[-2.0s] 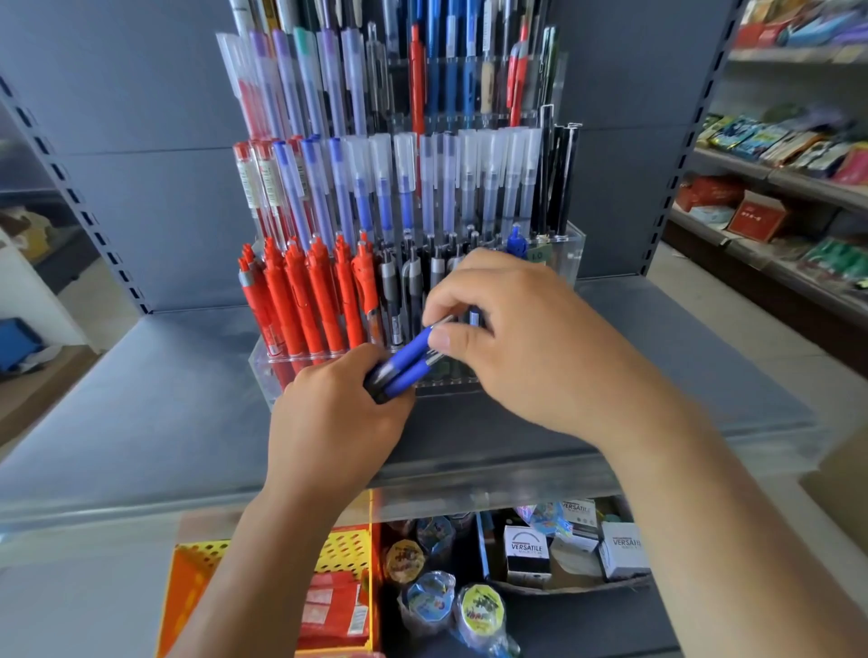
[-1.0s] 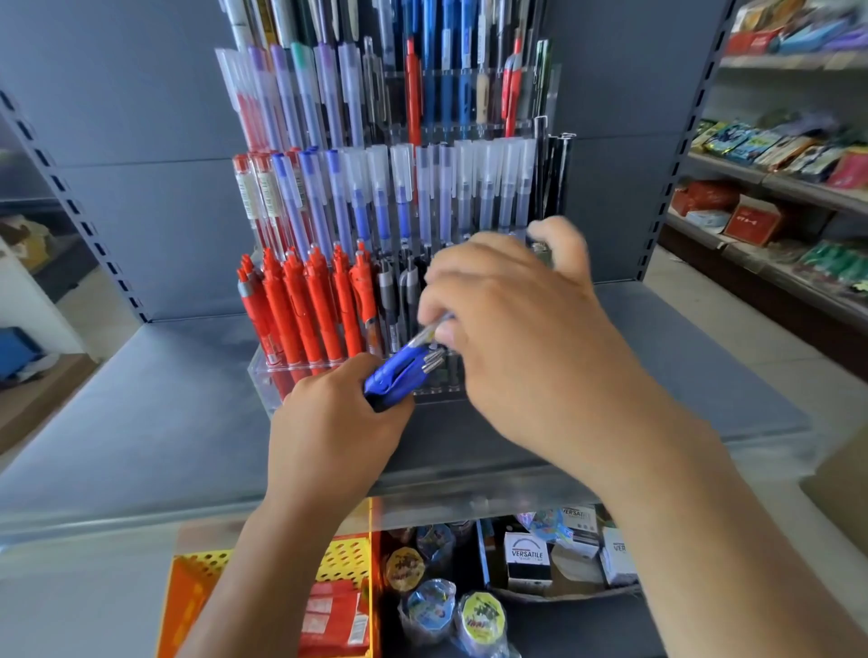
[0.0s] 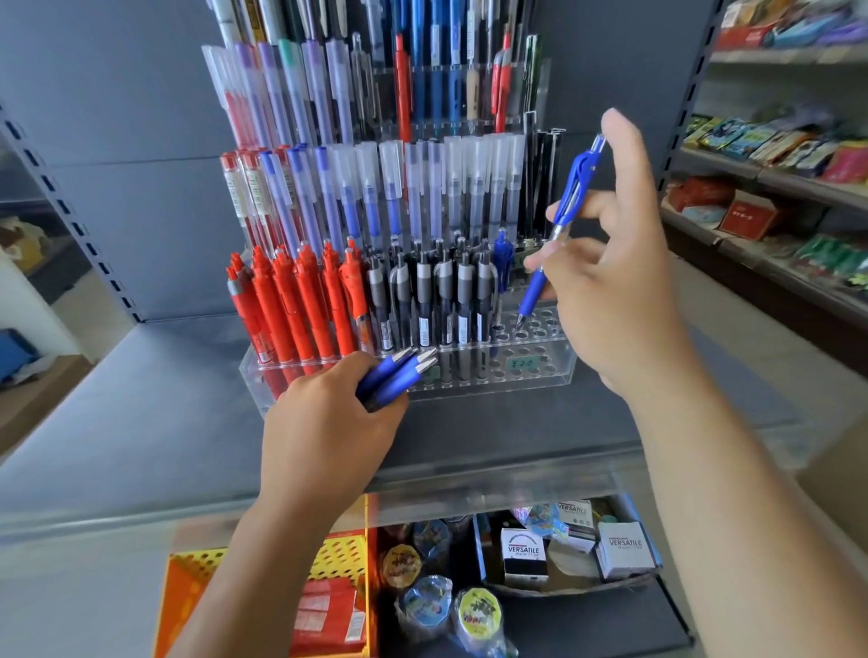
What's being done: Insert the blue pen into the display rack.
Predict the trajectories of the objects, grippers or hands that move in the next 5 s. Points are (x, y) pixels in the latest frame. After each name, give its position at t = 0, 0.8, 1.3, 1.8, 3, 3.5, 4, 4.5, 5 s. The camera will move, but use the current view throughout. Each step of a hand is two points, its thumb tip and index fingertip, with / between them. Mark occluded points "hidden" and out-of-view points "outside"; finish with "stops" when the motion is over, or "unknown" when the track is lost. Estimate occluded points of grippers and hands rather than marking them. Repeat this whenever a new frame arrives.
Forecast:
blue retractable pen: (560, 228) (522, 253) (501, 283) (499, 272) (499, 272) (499, 272) (499, 272) (499, 272) hidden
blue retractable pen: hidden hidden hidden hidden (394, 375) (442, 333) (587, 176) (577, 220) (532, 252)
right hand: (560, 244)/(602, 113) (519, 265)/(538, 159) (505, 288)/(491, 209) (498, 268)/(472, 221) (414, 352)/(385, 367) (472, 320)/(431, 313) (588, 204)/(560, 149) (563, 237)/(636, 93) (519, 267)/(558, 144)

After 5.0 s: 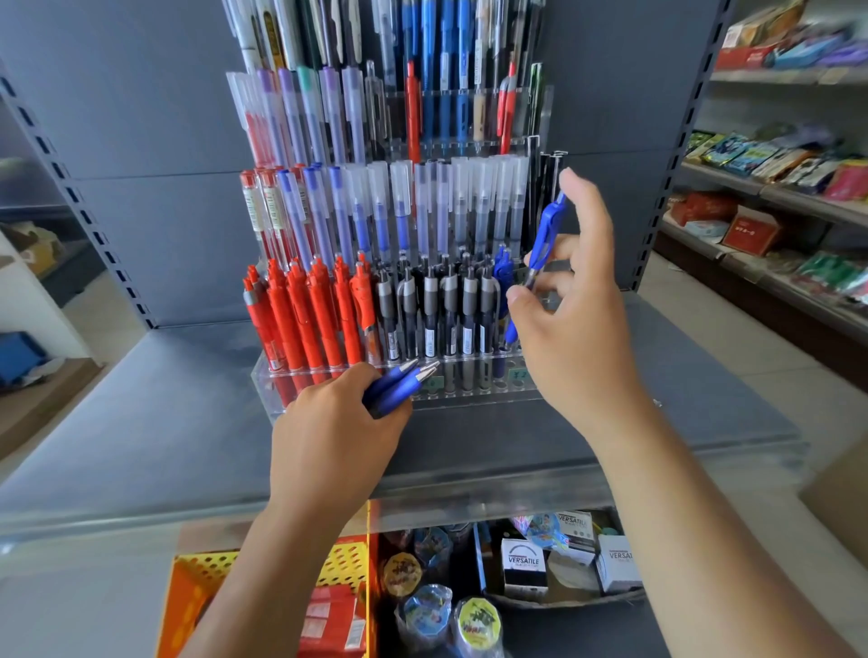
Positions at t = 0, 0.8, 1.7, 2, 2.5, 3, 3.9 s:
blue retractable pen: (534, 269) (504, 302) (505, 318) stops
blue retractable pen: hidden hidden (399, 384) (418, 366) (410, 382) (487, 268) (574, 250)
bunch of blue pens: (396, 388) (396, 388) (387, 398) (388, 397) (384, 402) (392, 375) (395, 379)
right hand: (522, 283)/(559, 169) (504, 301)/(500, 243) (405, 373)/(401, 370) (451, 333)/(445, 326) (401, 397)/(387, 389) (505, 262)/(490, 262) (566, 257)/(621, 149)

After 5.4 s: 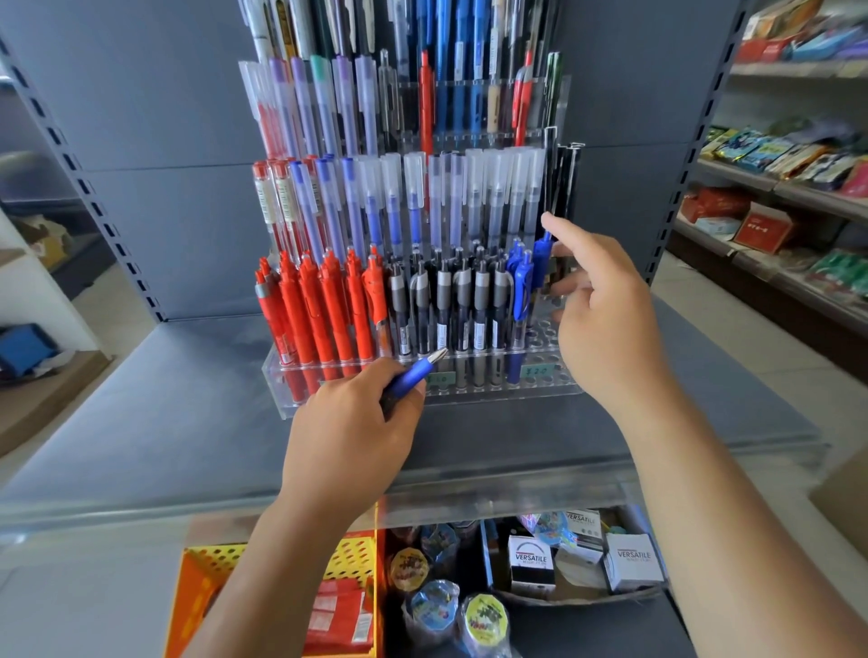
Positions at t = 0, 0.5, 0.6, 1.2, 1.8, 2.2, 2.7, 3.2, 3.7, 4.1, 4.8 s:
blue retractable pen: (538, 278) (536, 276) (537, 276) (542, 271) (550, 262) (550, 262) (550, 262) (550, 262) (550, 262) (550, 262) hidden
blue retractable pen: (411, 376) (411, 377) (411, 377) (408, 377) (425, 351) (411, 366) (419, 359) (572, 201) (593, 250) (573, 264) (546, 280)
left hand: (417, 382)/(409, 399) (418, 381)/(410, 398) (417, 380)/(408, 400) (422, 378)/(411, 400) (422, 370)/(394, 412) (410, 383)/(400, 405) (416, 376)/(405, 394) (417, 365)/(395, 408) stops
right hand: (585, 293)/(550, 216) (582, 307)/(537, 228) (581, 302)/(539, 224) (459, 296)/(444, 274) (457, 317)/(445, 313) (415, 358)/(405, 349) (447, 376)/(413, 367) (570, 219)/(545, 173) (584, 254)/(628, 135) (561, 269)/(595, 160) (559, 281)/(536, 206)

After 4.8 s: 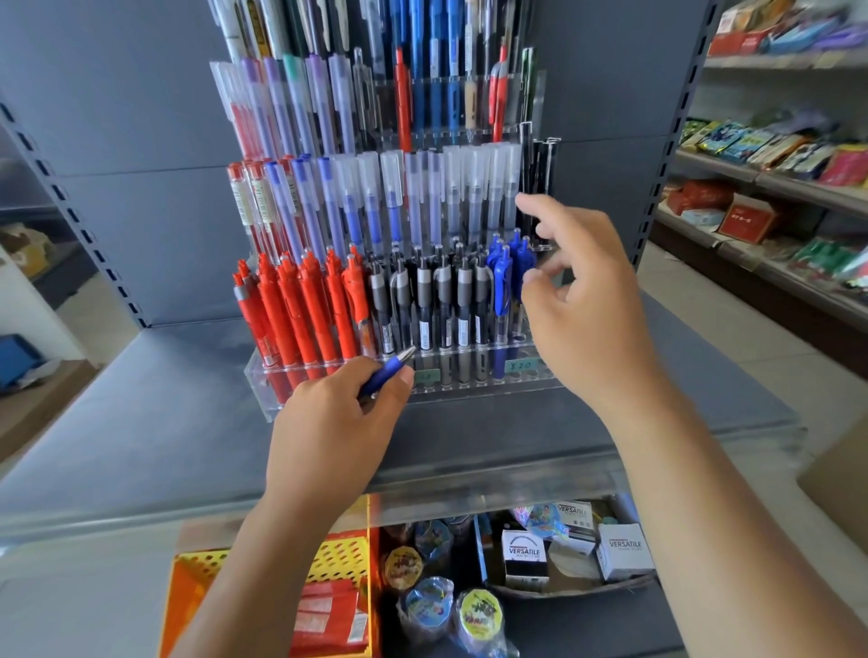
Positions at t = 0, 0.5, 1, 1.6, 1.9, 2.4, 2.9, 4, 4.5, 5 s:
blue retractable pen: (385, 373) (383, 378) (427, 349) (446, 340) (566, 188) (552, 250) (543, 267) (523, 298) (520, 305) (520, 305)
left hand: (404, 368)/(384, 411) (404, 376)/(391, 403) (407, 372)/(392, 406) (400, 369)/(379, 414) (396, 367)/(364, 425) (394, 367)/(362, 425) (386, 360)/(356, 416) (387, 361)/(359, 414) (389, 361)/(361, 422) (464, 515)/(426, 553)
right hand: (538, 276)/(513, 202) (398, 346)/(394, 363) (489, 299)/(482, 319) (464, 312)/(439, 320) (578, 207)/(561, 162) (548, 264)/(573, 151) (531, 275)/(554, 182) (517, 294)/(512, 243) (545, 279)/(540, 219) (484, 523)/(463, 508)

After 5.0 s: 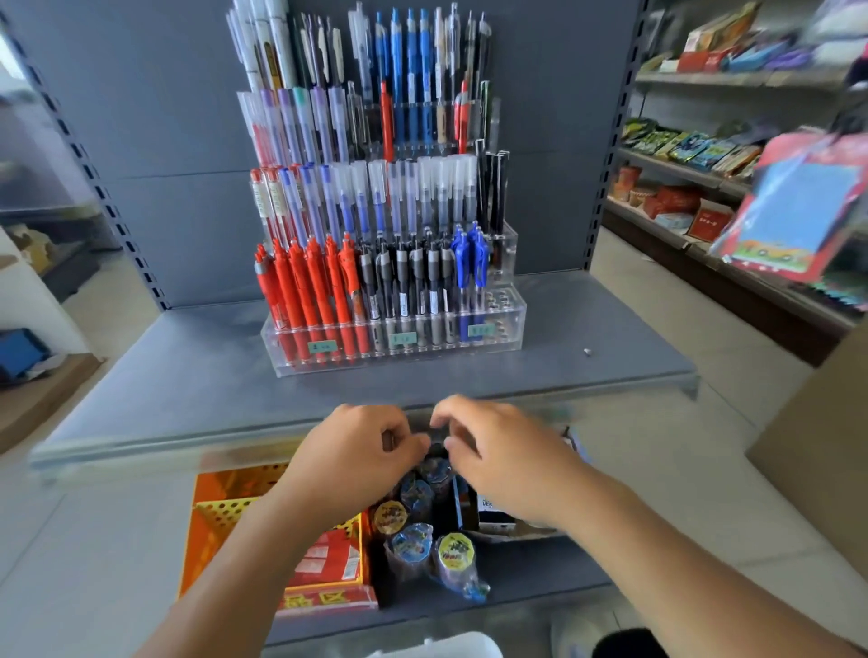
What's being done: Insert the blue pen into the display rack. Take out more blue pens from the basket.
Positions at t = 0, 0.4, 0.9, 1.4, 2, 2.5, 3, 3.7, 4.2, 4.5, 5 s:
bunch of blue pens: hidden outside outside outside outside outside outside outside (385, 535) (362, 364) (380, 306)
white plastic basket: (441, 647) (441, 647) (441, 647) (441, 647) (397, 644) outside outside outside outside hidden hidden
left hand: (430, 430)/(401, 457) (403, 592)/(385, 600) outside outside outside outside outside outside (391, 567)/(372, 543) (384, 378)/(358, 386) (377, 315)/(375, 300)
right hand: (444, 434)/(429, 425) (463, 587)/(462, 597) outside outside outside outside outside outside (499, 551)/(482, 552) (500, 391)/(474, 390) (461, 298)/(438, 302)

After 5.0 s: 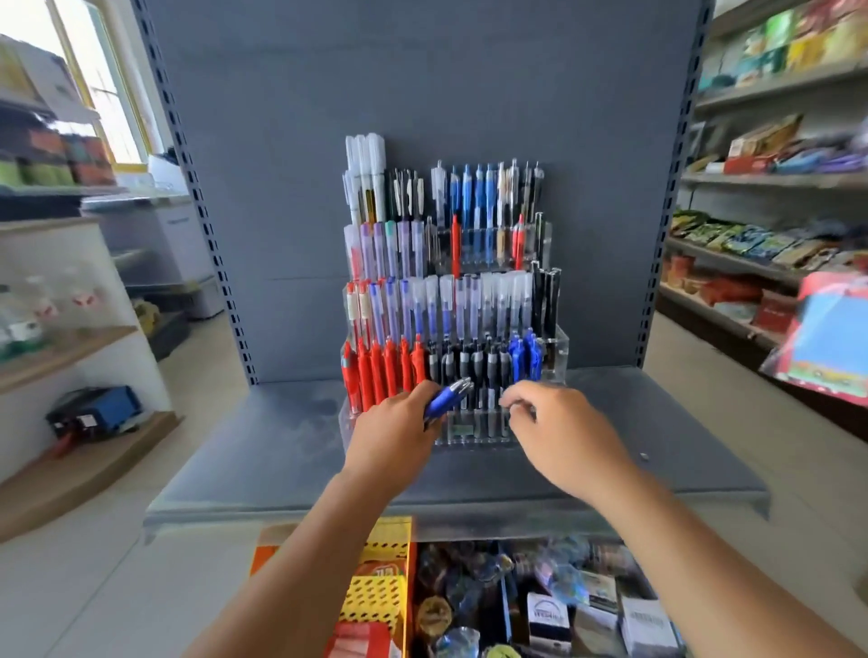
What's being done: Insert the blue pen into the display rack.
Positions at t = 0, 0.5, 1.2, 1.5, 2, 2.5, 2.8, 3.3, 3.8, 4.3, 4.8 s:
bunch of blue pens: (443, 400) (438, 417) (429, 419) (434, 421) stops
blue retractable pen: hidden hidden hidden (435, 412) (454, 399) (475, 397) (536, 319) (597, 306) (592, 322) (565, 335) (555, 338)
left hand: (441, 409)/(440, 394) (440, 435)/(424, 427) (436, 434)/(419, 436) (436, 436)/(424, 436) (437, 434)/(426, 433) (432, 439)/(419, 438) stops
right hand: (520, 399)/(498, 400) (493, 401)/(473, 396) (443, 397)/(439, 394) (446, 394)/(446, 398) (469, 377)/(465, 353) (486, 375)/(490, 384) (561, 323)/(551, 324) (586, 333)/(597, 298) (571, 339)/(634, 272) (542, 348)/(582, 279) (551, 350)/(560, 284)

